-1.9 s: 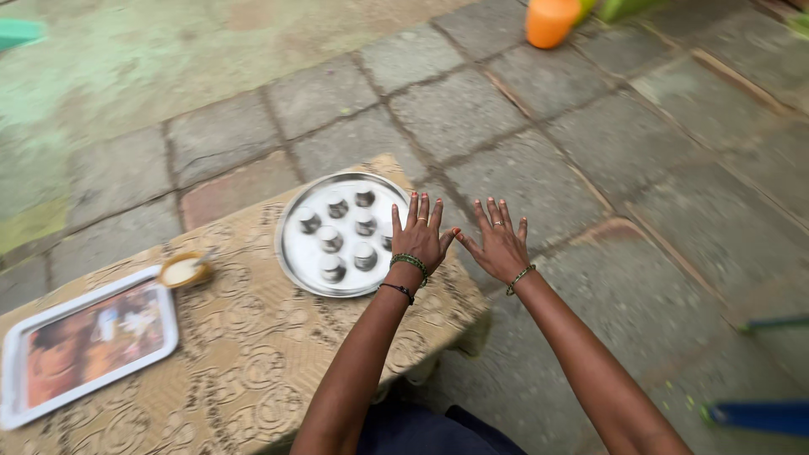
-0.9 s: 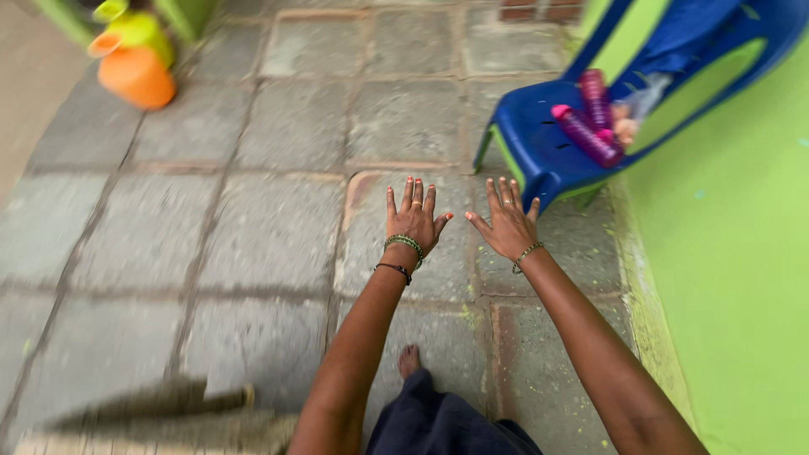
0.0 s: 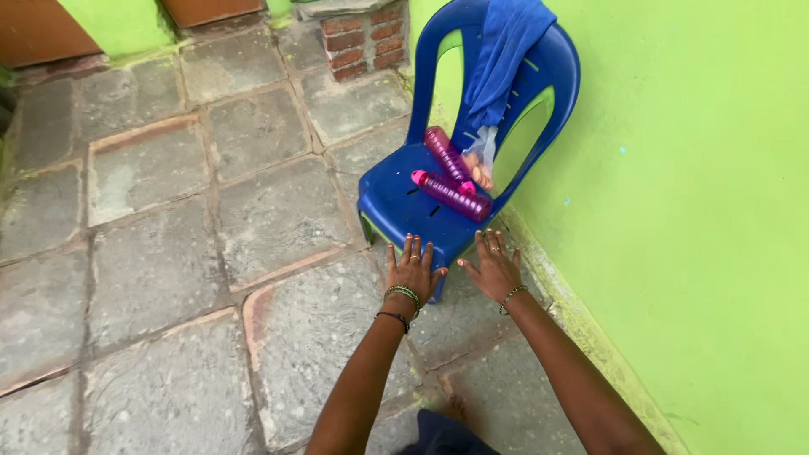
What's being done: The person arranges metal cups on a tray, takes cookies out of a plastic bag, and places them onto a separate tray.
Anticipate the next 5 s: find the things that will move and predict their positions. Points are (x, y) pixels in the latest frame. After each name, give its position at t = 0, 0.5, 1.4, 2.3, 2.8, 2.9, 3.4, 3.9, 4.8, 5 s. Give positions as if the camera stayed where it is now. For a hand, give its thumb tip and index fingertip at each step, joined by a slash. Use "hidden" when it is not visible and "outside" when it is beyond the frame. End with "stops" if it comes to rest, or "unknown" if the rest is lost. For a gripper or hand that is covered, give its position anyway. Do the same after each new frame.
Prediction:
clear plastic bag of cookies: (479, 161) (479, 161) (488, 137) (491, 113) (430, 99) (412, 112) (367, 204) (316, 389) outside hidden
left hand: (445, 269)/(428, 241) (459, 248)/(446, 223) (456, 234)/(453, 210) (480, 225)/(473, 202) (436, 193)/(415, 178) (421, 201)/(399, 186) (354, 252)/(341, 257) (276, 361)/(296, 382) outside unknown
right hand: (459, 263)/(480, 231) (480, 244)/(493, 219) (489, 211)/(498, 194) (490, 203)/(497, 199) (445, 182)/(438, 179) (429, 188)/(421, 187) (373, 234)/(366, 237) (306, 359)/(300, 369) outside outside

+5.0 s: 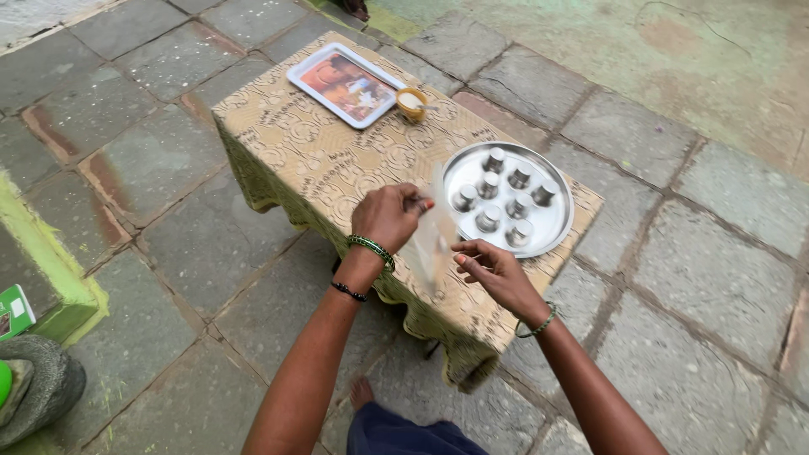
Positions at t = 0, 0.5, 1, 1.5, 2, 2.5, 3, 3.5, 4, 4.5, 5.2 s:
clear plastic bag of cookies: (431, 243) (347, 145) (392, 157) (400, 183) (406, 199) (425, 218) (388, 202) (351, 161) (343, 161) (319, 146) (319, 146)
left hand: (430, 202)/(422, 204) (359, 117)/(347, 120) (412, 139)/(416, 145) (442, 182)/(446, 182) (452, 191)/(464, 177) (408, 178)/(412, 164) (368, 168)/(373, 179) (324, 127)/(333, 136) (316, 129)/(316, 133) (308, 116)/(312, 119) (306, 112)/(307, 117)
right hand: (460, 259)/(452, 251) (370, 157)/(373, 152) (417, 128)/(414, 129) (450, 186)/(464, 197) (451, 239)/(452, 239) (420, 223)/(429, 204) (368, 187)/(387, 174) (338, 149)/(350, 138) (339, 166)/(354, 147) (310, 142)/(323, 126) (311, 143)/(329, 129)

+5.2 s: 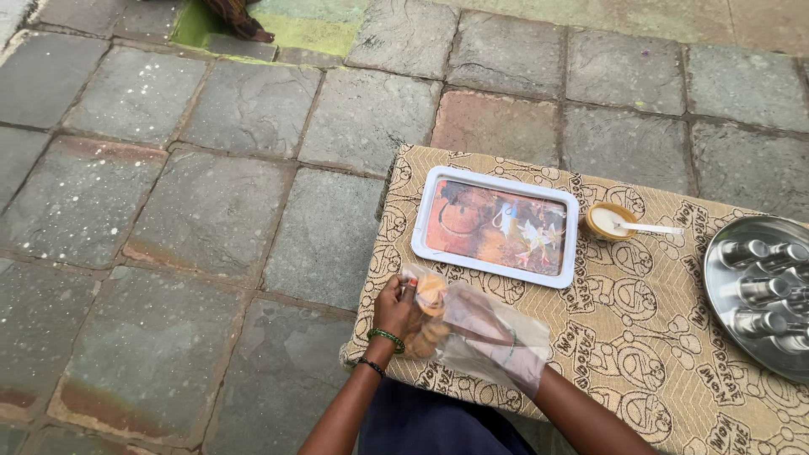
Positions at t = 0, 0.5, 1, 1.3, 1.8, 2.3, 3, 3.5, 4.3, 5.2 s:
clear plastic bag of cookies: (470, 329) (467, 322) (458, 312) (453, 311) (453, 308) (455, 306) (455, 307) stops
round golden cookie: hidden hidden hidden hidden (456, 294) (501, 297) (558, 242) (548, 221) stops
round golden cookie: hidden hidden hidden hidden hidden (503, 307) (559, 251) (546, 229) (542, 229) (540, 240)
left hand: (414, 283)/(416, 287) (407, 272)/(409, 280) (398, 263)/(392, 267) (391, 262)/(383, 265) (390, 263)/(387, 264) (384, 251)/(382, 258) (384, 231)/(378, 247) stops
right hand: (459, 331)/(459, 293) (458, 329)/(456, 293) (467, 322)/(461, 288) (464, 319)/(466, 286) (488, 286)/(468, 287) (514, 304)/(508, 297) (570, 251)/(566, 251) (557, 230)/(553, 236) (552, 232)/(545, 242) (549, 247)/(541, 256)

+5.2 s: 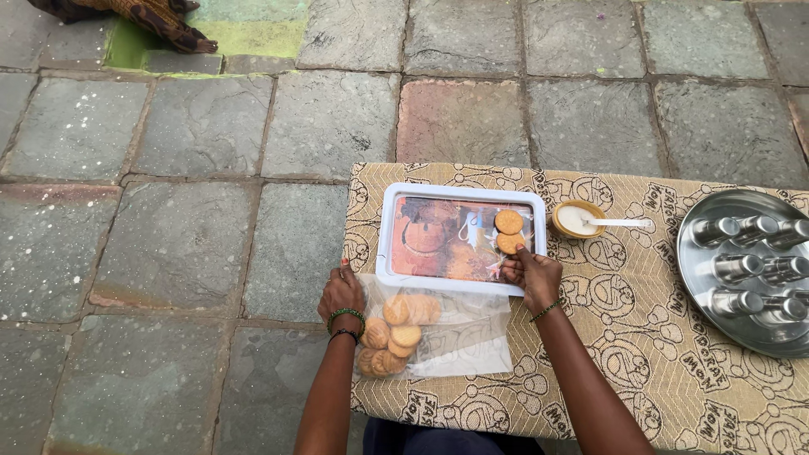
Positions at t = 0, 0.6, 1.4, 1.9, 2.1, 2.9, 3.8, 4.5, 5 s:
round golden cookie: (508, 221) (508, 221) (508, 221) (503, 219) (502, 220) (503, 245) stops
round golden cookie: (509, 243) (508, 243) (508, 243) (500, 239) (502, 243) (509, 263) stops
right hand: (519, 247)/(513, 257) (534, 276)/(527, 283) (520, 306)/(513, 309) (486, 236)/(511, 205) (490, 233)/(511, 208) (499, 258)/(519, 239) (527, 299)/(512, 302) (467, 333)/(448, 297) (454, 349)/(441, 297)

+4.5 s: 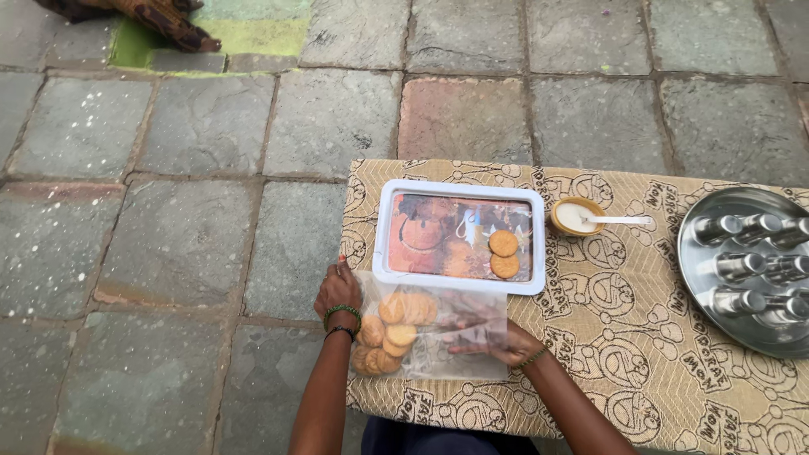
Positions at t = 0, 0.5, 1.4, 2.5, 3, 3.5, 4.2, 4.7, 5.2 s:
round golden cookie: hidden hidden (417, 331) (448, 326) (500, 330) (527, 248) (507, 228) stops
right hand: (465, 331)/(446, 294) (451, 347)/(440, 295) (431, 321)/(424, 311) (457, 339)/(452, 305) (499, 347)/(504, 315) (516, 262)/(538, 240) (494, 238)/(520, 220) (493, 237)/(517, 219) (504, 239)/(511, 226)

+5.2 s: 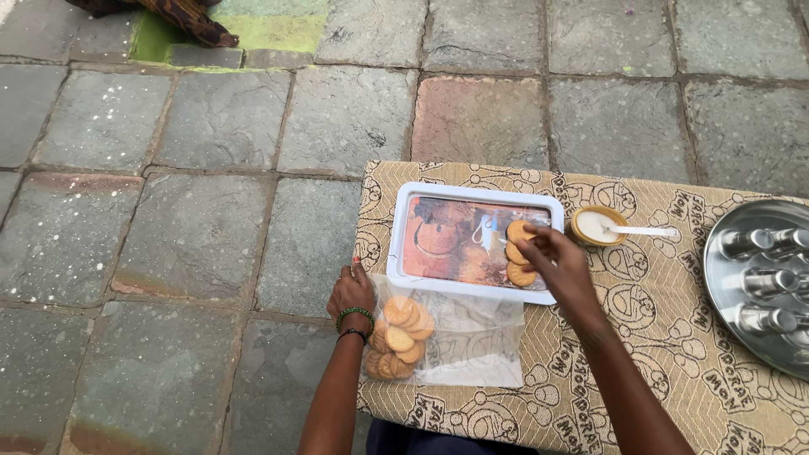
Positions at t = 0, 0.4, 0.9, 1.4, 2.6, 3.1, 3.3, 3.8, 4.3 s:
round golden cookie: hidden hidden hidden hidden hidden hidden (433, 314) (542, 292) (534, 265)
round golden cookie: hidden hidden hidden hidden hidden hidden (442, 319) (557, 298) (546, 268)
left hand: (357, 260)/(352, 273) (355, 259)/(353, 274) (354, 245)/(341, 241) (451, 244)/(447, 216) (460, 265)/(454, 231) (455, 265)/(453, 236) (455, 266)/(452, 237) (513, 267)/(510, 258) (524, 267)/(524, 257)
right hand: (519, 244)/(525, 229) (568, 361)/(536, 339) (504, 338)/(503, 341) (463, 338)/(449, 294) (441, 336)/(431, 307) (444, 333)/(434, 318) (459, 332)/(449, 322) (561, 304)/(555, 303) (555, 273)/(547, 267)

